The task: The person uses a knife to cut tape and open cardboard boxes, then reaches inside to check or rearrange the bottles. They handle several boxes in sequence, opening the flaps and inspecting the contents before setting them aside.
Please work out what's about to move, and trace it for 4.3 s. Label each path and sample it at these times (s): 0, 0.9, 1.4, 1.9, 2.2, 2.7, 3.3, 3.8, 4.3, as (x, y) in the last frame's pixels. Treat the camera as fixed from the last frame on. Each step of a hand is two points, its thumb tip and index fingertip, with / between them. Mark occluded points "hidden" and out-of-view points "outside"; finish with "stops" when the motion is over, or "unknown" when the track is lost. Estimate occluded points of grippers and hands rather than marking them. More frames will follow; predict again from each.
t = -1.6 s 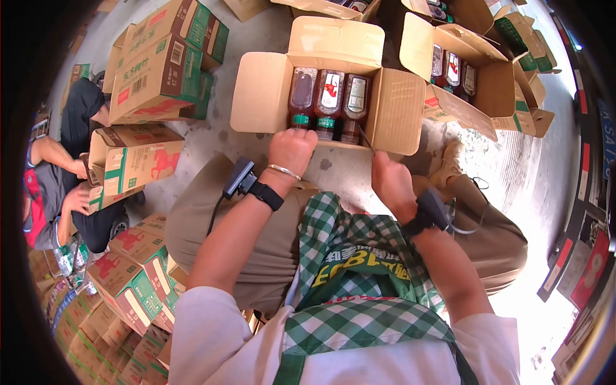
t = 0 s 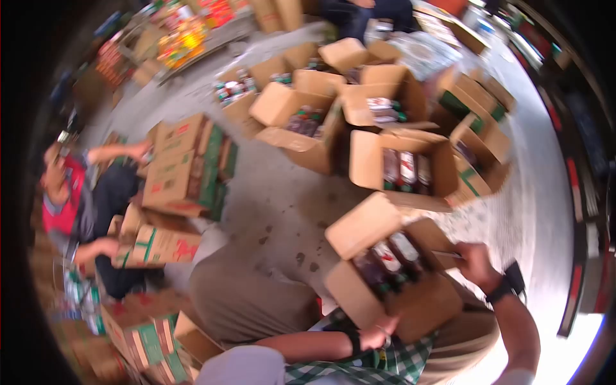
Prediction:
small dark knife: (447, 254) (280, 256) (166, 242) (178, 240) (223, 170) (199, 173) (289, 233) (291, 247) (291, 230)
cardboard box of tea bottles: (391, 268) (438, 245) stops
cardboard box of tea bottles: (162, 241) (162, 241) (162, 241) (162, 241) (162, 241) (156, 231) (252, 236) (263, 221) (268, 223)
left hand: (402, 311)/(398, 316) (177, 228)/(173, 221) (223, 351)/(207, 351) (266, 369)/(269, 369) (158, 328)/(158, 328) (155, 235)/(153, 237) (265, 256)/(266, 256) (279, 256)/(269, 258) (279, 250)/(278, 252)
right hand: (456, 258)/(458, 256) (565, 170)/(563, 185) (172, 255)/(189, 265) (183, 248)/(191, 256) (223, 182)/(223, 190) (202, 182)/(203, 189) (282, 220)/(282, 219) (298, 247)/(296, 241) (305, 235)/(309, 230)

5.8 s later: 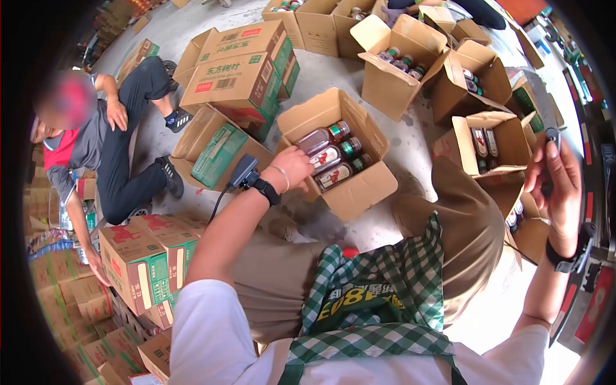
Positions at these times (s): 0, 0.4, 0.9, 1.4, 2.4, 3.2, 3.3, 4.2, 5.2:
small dark knife: (552, 144) (369, 167) (354, 181) (369, 191) (354, 197) (365, 208) (378, 209) (380, 181) (385, 191)
cardboard box of tea bottles: (334, 154) (306, 171) (309, 174) (312, 176) (317, 165) (317, 166) (314, 164) (329, 165) (326, 169)
left hand: (303, 192)/(305, 175) (342, 196)/(332, 194) (340, 202)/(335, 200) (341, 202)/(336, 201) (325, 216)/(315, 205) (313, 206)/(312, 204) (309, 204)/(310, 200) (330, 205)/(331, 203) (335, 212)/(334, 208)
right hand: (547, 140)/(534, 153) (382, 182)/(385, 180) (368, 190)/(372, 188) (375, 196)/(376, 193) (363, 213)/(370, 213) (372, 216)/(374, 216) (382, 215)/(383, 215) (391, 192)/(395, 192) (397, 196)/(397, 194)

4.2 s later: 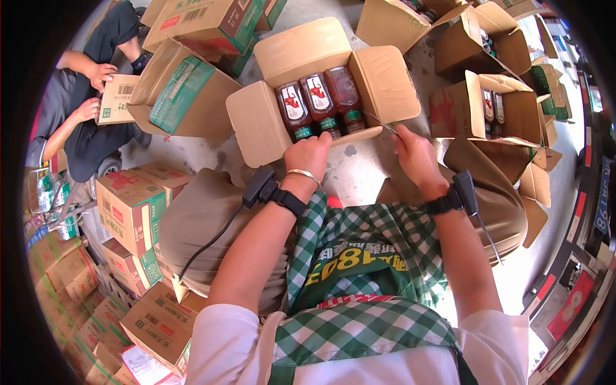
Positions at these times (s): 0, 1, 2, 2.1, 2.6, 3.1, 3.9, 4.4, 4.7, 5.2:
small dark knife: (383, 124) (388, 136) (406, 137) (397, 137) (396, 143) (440, 75) (508, 75) (353, 62) (331, 98) (342, 123)
cardboard box of tea bottles: (321, 99) (319, 105) (318, 103) (319, 103) (322, 105) (328, 102) (441, 83) stops
cardboard box of tea bottles: (183, 93) (183, 93) (183, 93) (183, 93) (183, 93) (183, 93) (183, 93) (174, 93) (185, 88) (256, 114)
left hand: (319, 147)/(321, 145) (325, 156)/(325, 151) (326, 154)/(325, 152) (325, 156)/(326, 150) (328, 160)/(328, 152) (299, 138)/(288, 133) (424, 122)/(408, 114) (189, 62)/(195, 79) (209, 85)/(205, 86) (314, 164)/(304, 131)
right hand: (395, 137)/(400, 139) (402, 143)/(403, 141) (409, 143)/(415, 144) (401, 140)/(404, 140) (401, 148)/(401, 146) (429, 77)/(436, 80) (507, 80)/(515, 86) (383, 76)/(369, 95) (335, 105)/(330, 119) (353, 138)/(354, 138)

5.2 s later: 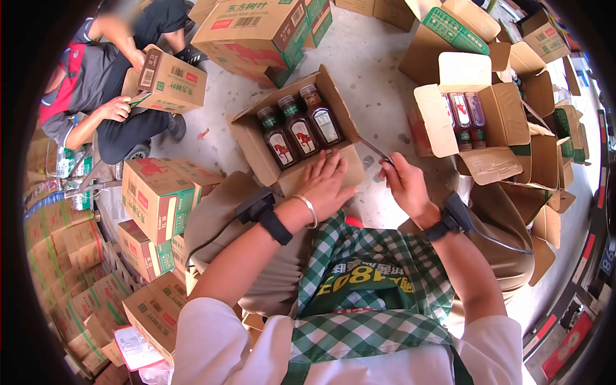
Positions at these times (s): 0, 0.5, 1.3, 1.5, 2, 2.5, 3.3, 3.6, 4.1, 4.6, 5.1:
small dark knife: (376, 151) (362, 136) (376, 166) (381, 172) (441, 150) (440, 205) (411, 200) (405, 197) (413, 197) (419, 179) (381, 184)
cardboard box of tea bottles: (296, 130) (288, 115) (321, 135) (322, 138) (343, 136) (355, 146) (357, 147) (356, 147) (347, 141) (362, 127) (360, 126)
left hand: (346, 185)/(340, 153) (325, 148)/(317, 146) (347, 178)/(345, 171) (348, 180)/(346, 173) (384, 167)/(378, 155) (375, 206)/(365, 194) (373, 200)/(367, 195) (368, 199)/(368, 194) (362, 189)/(358, 185) (368, 147)/(374, 127) (350, 180)/(338, 172)
right hand: (384, 166)/(385, 166) (371, 147)/(377, 146) (389, 178)/(391, 178) (386, 178)/(389, 179) (437, 159)/(432, 165) (436, 202)/(436, 197) (415, 210)/(415, 209) (408, 204)/(408, 205) (421, 206)/(421, 207) (418, 202)/(420, 206) (386, 207)/(391, 208)

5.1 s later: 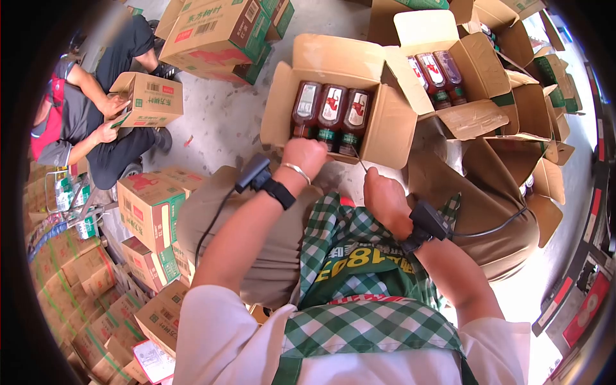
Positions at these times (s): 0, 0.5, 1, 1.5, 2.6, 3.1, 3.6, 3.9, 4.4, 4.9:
small dark knife: (360, 160) (368, 153) (373, 161) (394, 158) (345, 126) (353, 136) (390, 155) (379, 62) (385, 20) outside
cardboard box of tea bottles: (333, 106) (329, 110) (328, 112) (310, 108) (292, 103) (294, 103) (298, 107) (298, 106) (342, 72) (373, 53)
left hand: (328, 161)/(314, 155) (329, 160)/(326, 159) (327, 161)/(326, 161) (319, 155)/(315, 149) (306, 147)/(301, 146) (304, 149)/(304, 149) (319, 179)/(312, 155) (252, 129)/(221, 119) (300, 94)/(302, 95) (198, 77)/(164, 71)
right hand: (369, 182)/(374, 183) (382, 177)/(385, 177) (380, 176)/(382, 175) (398, 169)/(401, 170) (360, 142)/(367, 143) (363, 145)/(365, 145) (388, 148)/(389, 145) (365, 69)/(384, 63) (405, 39)/(407, 38) (375, 11)/(371, 25)

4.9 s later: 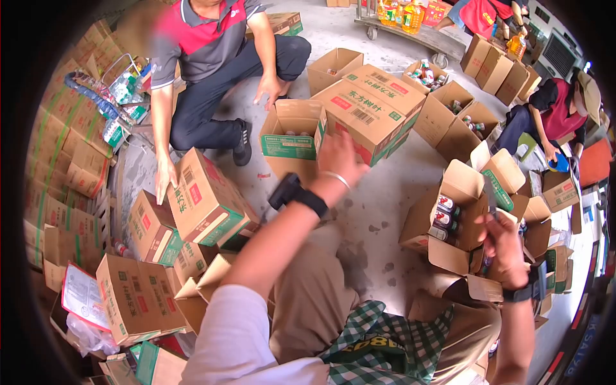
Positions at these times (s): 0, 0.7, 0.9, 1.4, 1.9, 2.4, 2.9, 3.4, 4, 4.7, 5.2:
small dark knife: (491, 197) (436, 260) (421, 278) (413, 265) (416, 268) (416, 271) (450, 261) (390, 270) (391, 275) (414, 281) (426, 260)
cardboard box of tea bottles: (293, 141) (354, 187) (378, 224) (378, 224) (377, 224) (376, 221) (398, 233) (375, 229) (373, 232) (364, 232) (383, 222)
left hand: (367, 166)/(348, 135) (351, 227)/(342, 222) (360, 269)/(354, 263) (385, 267)/(379, 257) (379, 262)/(379, 261) (373, 262)/(369, 256) (441, 256)/(441, 242) (359, 261)/(358, 257) (362, 263)/(360, 263) (364, 266)/(358, 259) (418, 233)/(414, 223)
right hand: (487, 220)/(480, 224) (431, 272)/(428, 271) (425, 287)/(426, 283) (414, 268)/(418, 268) (414, 274)/(415, 274) (420, 278)/(421, 278) (443, 272)/(438, 276) (394, 287)/(398, 288) (392, 288)/(394, 287) (414, 289)/(414, 289) (420, 273)/(418, 277)

